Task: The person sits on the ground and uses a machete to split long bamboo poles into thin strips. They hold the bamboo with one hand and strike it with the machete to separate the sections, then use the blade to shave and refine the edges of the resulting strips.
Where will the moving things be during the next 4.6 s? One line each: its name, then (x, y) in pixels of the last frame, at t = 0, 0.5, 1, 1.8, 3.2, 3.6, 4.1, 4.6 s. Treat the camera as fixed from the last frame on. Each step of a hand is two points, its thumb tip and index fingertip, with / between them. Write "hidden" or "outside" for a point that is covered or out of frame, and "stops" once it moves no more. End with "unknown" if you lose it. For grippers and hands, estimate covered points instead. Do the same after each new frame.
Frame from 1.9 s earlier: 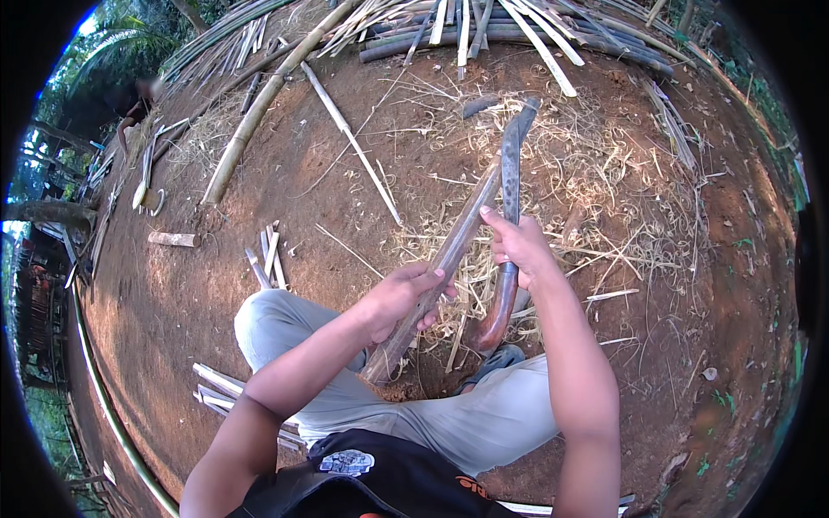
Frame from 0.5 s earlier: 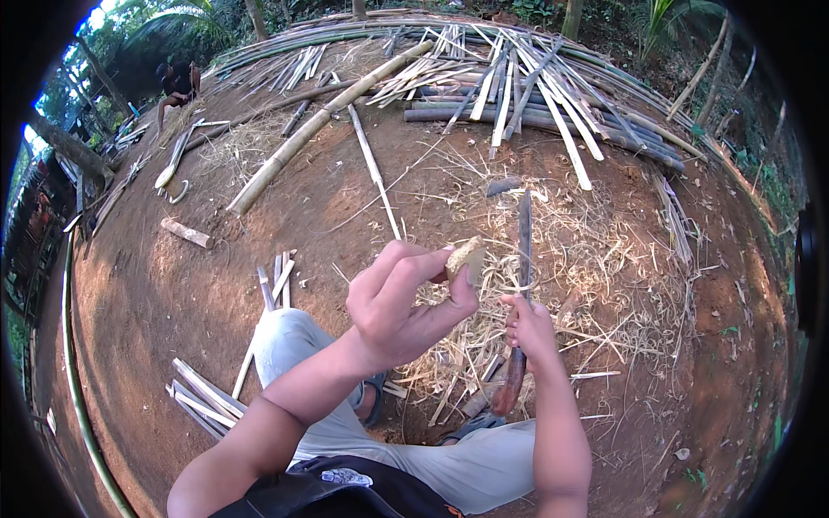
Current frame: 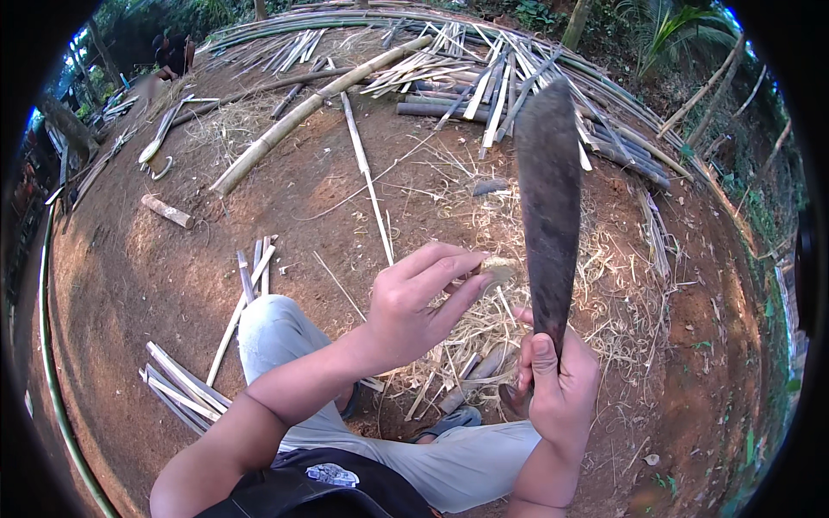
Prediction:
machete with curved wooden handle: (549, 265) (492, 244) (485, 242) (470, 288) (479, 357) (433, 308) (401, 313) (389, 315)
flat bamboo strip: (490, 275) (474, 280) (449, 294) (504, 281) (435, 228) (414, 258) (386, 266) (390, 276)
left hand: (481, 281)/(481, 260) (477, 287)/(477, 265) (468, 288)/(469, 267) (511, 111)/(498, 97) (458, 130)/(460, 155) (401, 164)/(393, 165) (371, 190)/(348, 180) (361, 216)/(331, 194)
right hand: (540, 333)/(523, 322) (511, 309)/(519, 306) (512, 311)/(529, 314) (488, 320)/(497, 318) (496, 396)/(493, 398) (419, 359)/(423, 340) (397, 369)/(405, 364) (387, 373)/(396, 369)

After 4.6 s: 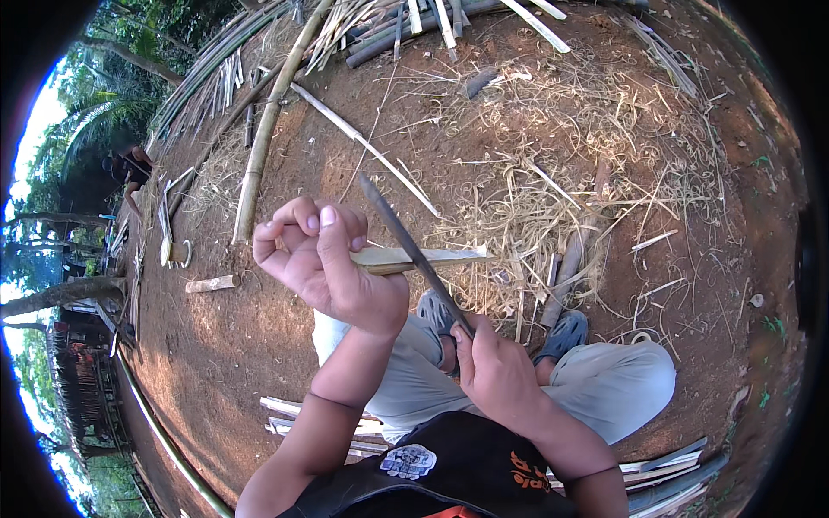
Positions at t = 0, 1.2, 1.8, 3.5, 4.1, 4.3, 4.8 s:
machete with curved wooden handle: (434, 278) (481, 274) (455, 269) (491, 270) (479, 252) (492, 271) (488, 261)
flat bamboo strip: (395, 259) (429, 262) (413, 243) (389, 215) (378, 213) (384, 208) (377, 212)
left hand: (325, 217)/(281, 218) (337, 262)/(286, 264) (328, 223)/(306, 225) (280, 160)/(333, 144) (293, 173)/(335, 167) (313, 166)/(348, 158) (305, 170)/(336, 164)
right hand: (459, 341)/(467, 331) (487, 301)/(494, 299) (474, 306)/(482, 298) (491, 296)/(496, 306) (468, 280)/(473, 281) (494, 296)/(498, 303) (487, 295)/(490, 300)

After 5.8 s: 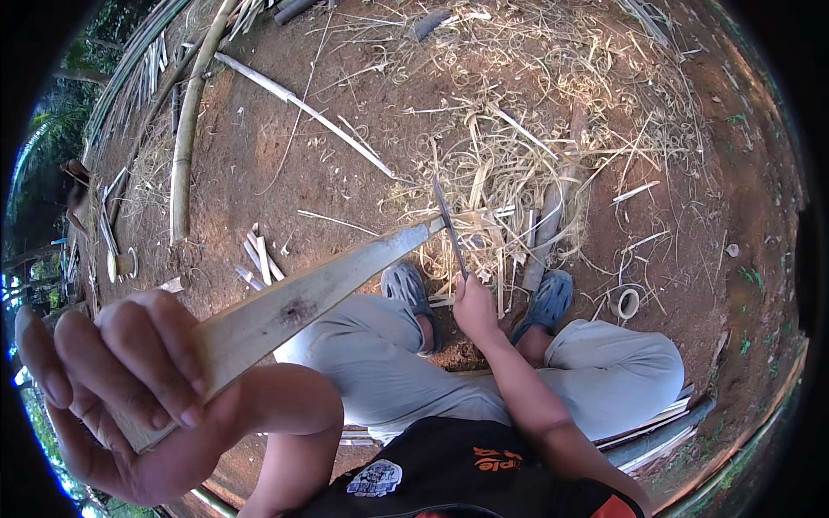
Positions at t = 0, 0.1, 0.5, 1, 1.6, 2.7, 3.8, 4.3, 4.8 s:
machete with curved wooden handle: (455, 243) (448, 255) (450, 263) (397, 253) (439, 243) (426, 260) (408, 235) (382, 295) (398, 247)
flat bamboo strip: (304, 300) (312, 298) (328, 266) (297, 245) (292, 234) (279, 244) (275, 234) (273, 245) (237, 260)
left hand: (56, 428)/(54, 379) (66, 405)/(71, 355) (88, 339)/(114, 298) (85, 280)/(105, 258) (85, 249)/(100, 242) (91, 247)/(99, 246) (91, 255)/(102, 239) (101, 281)/(108, 268) (109, 306)/(133, 272)
right hand: (461, 279)/(466, 288) (456, 282)/(461, 290) (450, 284)/(454, 290) (415, 288)/(421, 290) (444, 266)/(448, 271) (432, 271)/(438, 279) (422, 278)/(428, 285) (412, 335)/(418, 328) (426, 293)/(433, 295)

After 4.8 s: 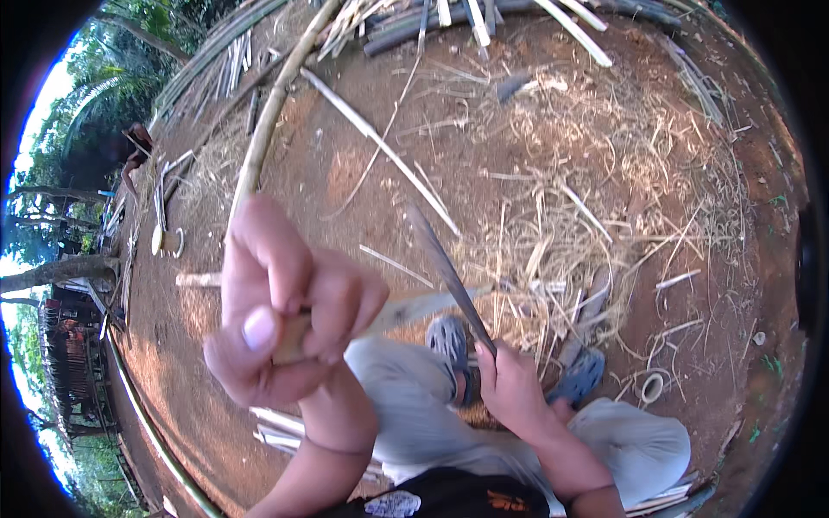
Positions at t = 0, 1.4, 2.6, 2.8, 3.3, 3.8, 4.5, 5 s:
machete with curved wooden handle: (466, 304) (480, 299) (520, 307) (517, 302) (499, 293) (543, 293) (514, 360) (440, 397)
flat bamboo strip: (395, 313) (410, 299) (405, 287) (389, 289) (362, 305) (543, 192) (512, 343) (417, 389)
left hand: (248, 322)/(269, 291) (236, 320)/(237, 290) (218, 271)/(225, 253) (216, 270)/(225, 257) (89, 357)/(131, 380) (463, 284)/(448, 275) (361, 455)/(386, 380) (263, 464)/(345, 455)
right hand: (483, 351)/(487, 354) (486, 328)/(490, 337) (514, 330)/(517, 337) (514, 324)/(516, 333) (482, 325)/(492, 316) (511, 317)/(517, 327) (520, 311)/(522, 335) (443, 345)/(415, 373)

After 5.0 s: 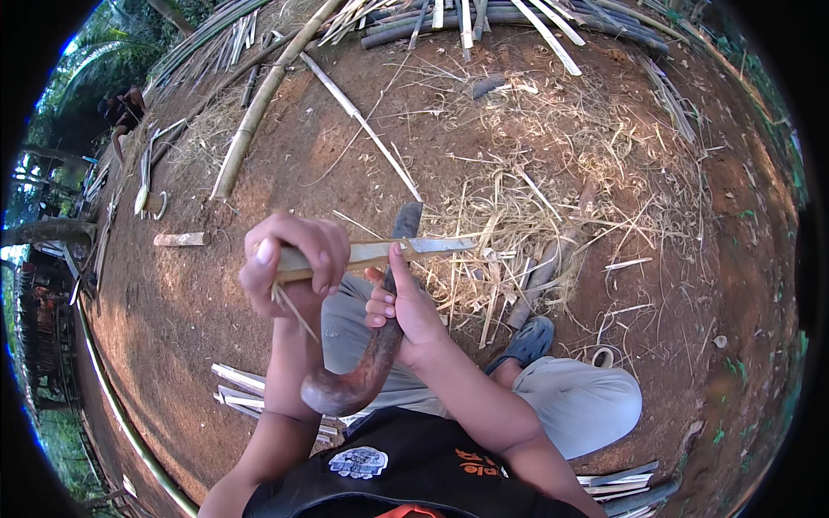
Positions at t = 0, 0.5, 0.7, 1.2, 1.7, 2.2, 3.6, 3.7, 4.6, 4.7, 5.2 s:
machete with curved wooden handle: (392, 298) (493, 325) (483, 273) (470, 239) (464, 261) (449, 249) (456, 268) (455, 263) (457, 276) (449, 258) (422, 266)
flat bamboo strip: (373, 254) (392, 214) (407, 215) (391, 197) (421, 199) (395, 190) (424, 202) (427, 195) (417, 200) (396, 190) (381, 180)
left hand: (254, 246)/(314, 259) (344, 169)/(380, 197) (358, 158)/(396, 191) (359, 133)/(397, 171) (376, 121)/(417, 160) (337, 115)/(386, 149) (390, 137)/(427, 187) (394, 129)/(427, 172) (373, 134)/(409, 186) (353, 135)/(392, 182) (278, 144)/(341, 175)
right hand: (397, 248)/(373, 275) (477, 333)/(475, 320) (482, 322)/(469, 306) (459, 295)/(457, 293) (462, 289)/(465, 297) (453, 284)/(455, 289) (455, 294)/(458, 298) (456, 292)/(459, 297) (456, 283)/(459, 292) (452, 286)/(457, 298) (439, 290)/(443, 293)

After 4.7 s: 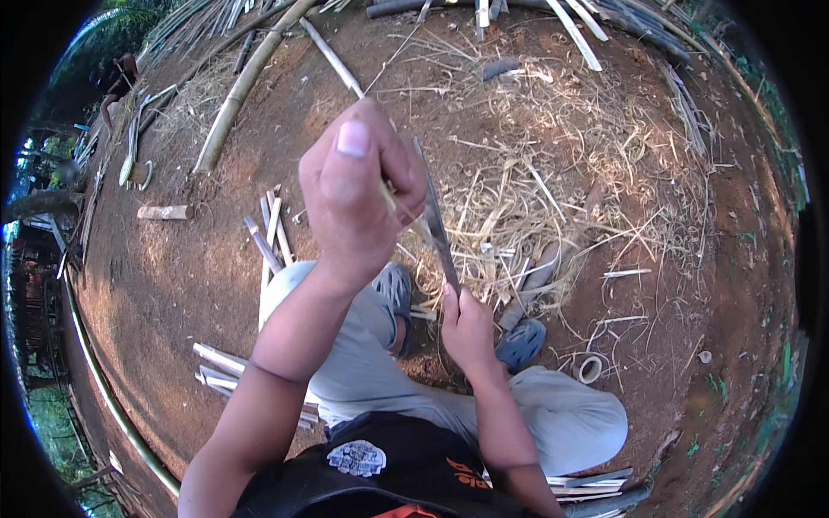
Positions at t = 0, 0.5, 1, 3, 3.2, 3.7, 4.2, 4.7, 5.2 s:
machete with curved wooden handle: (447, 259) (416, 269) (442, 261) (377, 273) (398, 249) (387, 258) (441, 261) (416, 248) (431, 261)
flat bamboo strip: (402, 214) (380, 191) (380, 191) (364, 207) (374, 204) (379, 203) (421, 213) (401, 212) (398, 202)
left hand: (344, 131)/(395, 194) (234, 139)/(325, 179) (221, 144)/(293, 175) (214, 181)/(276, 216) (207, 180)/(290, 202) (181, 200)/(285, 186) (269, 265)/(341, 246) (263, 212)/(318, 247) (253, 172)/(291, 220)
right hand: (448, 292)/(452, 304) (434, 299)/(437, 300) (443, 287)/(447, 296) (400, 318)/(410, 316) (408, 305)/(416, 307) (412, 305)/(420, 314) (435, 289)/(438, 300) (425, 297)/(430, 304) (437, 293)/(438, 300)

